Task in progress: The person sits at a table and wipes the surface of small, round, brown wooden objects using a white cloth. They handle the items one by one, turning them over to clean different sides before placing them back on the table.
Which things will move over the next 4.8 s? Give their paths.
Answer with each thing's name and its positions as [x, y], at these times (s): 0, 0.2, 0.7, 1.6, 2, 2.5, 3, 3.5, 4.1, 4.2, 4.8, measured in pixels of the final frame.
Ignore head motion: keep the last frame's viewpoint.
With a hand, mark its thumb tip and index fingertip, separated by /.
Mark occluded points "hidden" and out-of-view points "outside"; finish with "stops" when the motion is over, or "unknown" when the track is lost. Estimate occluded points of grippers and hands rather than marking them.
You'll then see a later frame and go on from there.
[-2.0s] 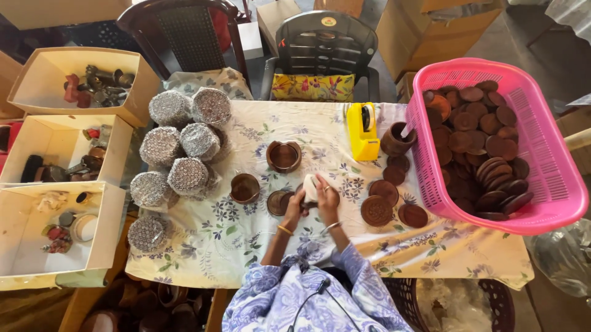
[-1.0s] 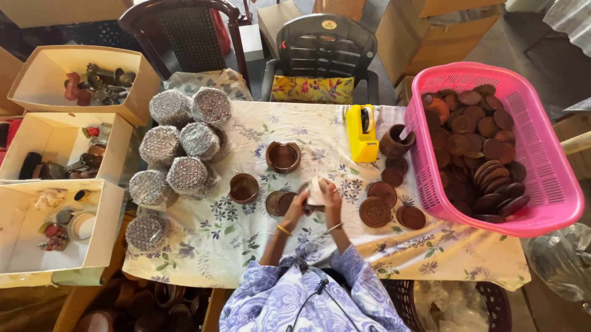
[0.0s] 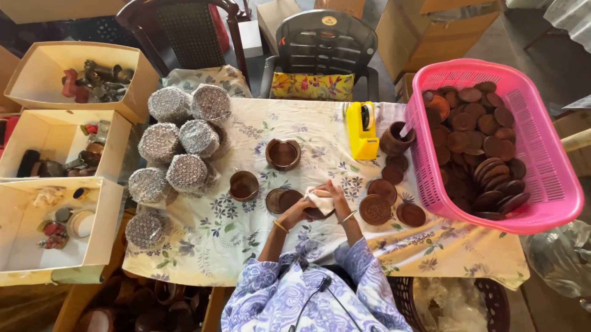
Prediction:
white cloth: [320, 200] [315, 184] [308, 187] [314, 195] [311, 196] [308, 197] [308, 191] [304, 189] [313, 190] [319, 198] [313, 201]
round brown wooden coaster: [316, 209] [306, 189] [302, 187] [310, 204] [308, 205] [305, 201] [300, 190] [299, 191] [311, 204] [314, 206] [309, 211]
left hand: [314, 200]/[319, 203] [310, 189]/[314, 191] [302, 188]/[310, 187] [306, 194]/[312, 197] [303, 192]/[310, 196] [299, 191]/[310, 192] [304, 190]/[312, 193] [295, 185]/[306, 185] [304, 191]/[313, 194] [309, 196]/[317, 202] [303, 195]/[314, 196]
right hand: [330, 180]/[314, 187] [319, 186]/[321, 177] [313, 188]/[318, 178] [321, 188]/[319, 183] [321, 189]/[316, 183] [317, 193]/[316, 179] [318, 191]/[317, 181] [311, 195]/[316, 179] [325, 189]/[319, 180] [335, 186]/[320, 185] [329, 190]/[316, 192]

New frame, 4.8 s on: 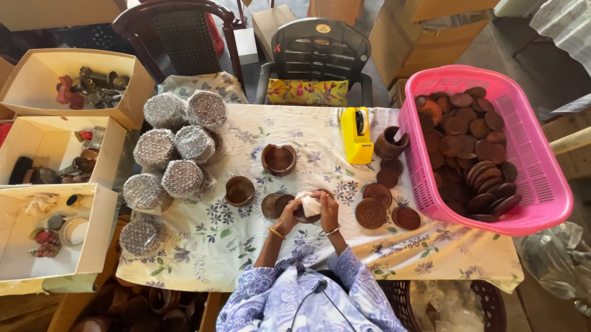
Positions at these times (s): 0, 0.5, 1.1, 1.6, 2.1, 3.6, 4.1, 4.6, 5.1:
white cloth: [309, 204] [306, 201] [307, 199] [310, 197] [311, 197] [312, 194] [309, 195] [309, 197] [301, 193]
round brown wooden coaster: [306, 213] [304, 211] [306, 209] [306, 208] [308, 209] [307, 207] [303, 207] [304, 207] [298, 202]
left hand: [300, 197]/[310, 199] [301, 196]/[309, 195] [302, 195]/[308, 201] [305, 198]/[313, 206] [303, 195]/[310, 203] [303, 195]/[308, 199] [298, 194]/[306, 199] [300, 196]/[308, 198] [285, 189]/[305, 188]
right hand: [325, 192]/[312, 194] [322, 190]/[310, 191] [323, 190]/[311, 193] [323, 191]/[315, 189] [323, 193]/[317, 190] [318, 194]/[320, 183] [314, 197]/[313, 187] [315, 197]/[314, 185] [303, 203]/[304, 186]

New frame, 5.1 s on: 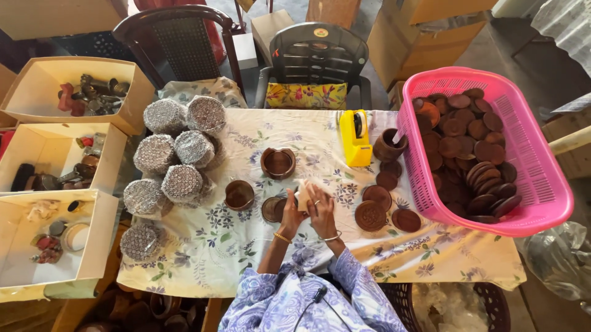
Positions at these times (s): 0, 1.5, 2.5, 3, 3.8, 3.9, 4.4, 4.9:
white cloth: [304, 195] [347, 179] [337, 198] [311, 190] [294, 200] [303, 195] stops
round brown wooden coaster: [301, 203] [329, 177] [319, 207] [306, 196] [296, 189] [302, 189] [303, 199] [304, 210]
left hand: [289, 191]/[308, 189] [346, 261]/[443, 285] [318, 198]/[323, 195] [295, 186]/[320, 186] [278, 183]/[304, 184] [287, 184]/[311, 185] [295, 185]/[319, 184] [292, 186]/[317, 188]
right hand: [306, 204]/[307, 187] [331, 178]/[339, 177] [323, 200]/[327, 195] [312, 203]/[318, 181] [302, 205]/[300, 189] [304, 200]/[303, 189] [305, 199]/[303, 182] [309, 200]/[304, 189]

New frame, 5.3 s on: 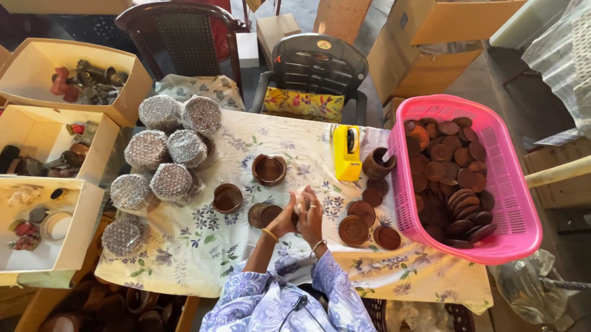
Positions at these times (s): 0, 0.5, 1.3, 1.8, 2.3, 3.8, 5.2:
round brown wooden coaster: [295, 214] [294, 206] [297, 194] [290, 210] hidden [289, 194] [296, 218]
left hand: [286, 191]/[308, 200] [280, 185]/[308, 191] [287, 184]/[305, 190] [289, 191]/[306, 195] [289, 190]/[302, 201] [271, 182]/[296, 187] [298, 208]/[304, 204]
right hand: [301, 203]/[303, 193] [301, 198]/[300, 182] [303, 199]/[307, 191] [289, 209]/[293, 195] [293, 205]/[299, 190] [292, 206]/[294, 189] [304, 204]/[306, 195]

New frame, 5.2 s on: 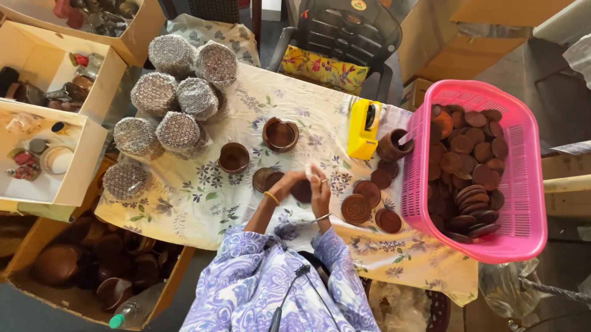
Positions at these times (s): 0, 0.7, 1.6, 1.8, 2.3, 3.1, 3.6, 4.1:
white cloth: [313, 173] [311, 177] [319, 169] [314, 175] [305, 172] [308, 162] [300, 162] [288, 169]
round brown wooden coaster: [302, 189] [303, 185] [307, 169] [306, 182] [299, 186] [297, 173] [292, 178] [280, 174]
left hand: [306, 179]/[311, 176] [301, 170]/[304, 179] [300, 165]/[306, 170] [304, 170]/[313, 184] [304, 176]/[302, 164] [279, 146]/[310, 154] [287, 158]/[295, 172] [276, 158]/[281, 158]
right hand: [313, 177]/[315, 168] [321, 175]/[312, 170] [317, 174]/[322, 163] [323, 174]/[315, 171] [313, 174]/[310, 166] [301, 174]/[309, 156] [296, 174]/[301, 155] [287, 185]/[287, 167]

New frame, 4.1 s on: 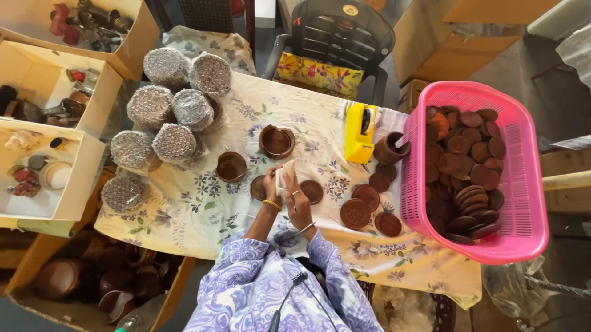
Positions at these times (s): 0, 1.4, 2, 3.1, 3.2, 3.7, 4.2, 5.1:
white cloth: [287, 176] [288, 179] [299, 177] [304, 199] [303, 198] [315, 199] [326, 202] [321, 218]
round brown wooden coaster: [280, 181] [284, 176] [287, 185] [279, 144] stops
round dark brown wooden coaster: [272, 190] [272, 190] [272, 190] [272, 190] [276, 191] [295, 198] [305, 192] [305, 192]
round olive-brown wooden coaster: [261, 188] [261, 188] [261, 188] [261, 188] [261, 188] [261, 188] [261, 188] [274, 193]
left hand: [276, 164]/[281, 165] [265, 157]/[295, 155] [284, 167]/[288, 178] [279, 183]/[270, 169] [288, 200]/[276, 172] [304, 210]/[300, 187] [288, 200]/[271, 178] [280, 205]/[264, 184]
right hand: [287, 192]/[286, 174] [284, 193]/[296, 167] [295, 185]/[300, 180] [311, 191]/[312, 196] [312, 190]/[312, 191] [323, 193]/[321, 192] [334, 198]/[330, 198] [327, 208]/[322, 217]

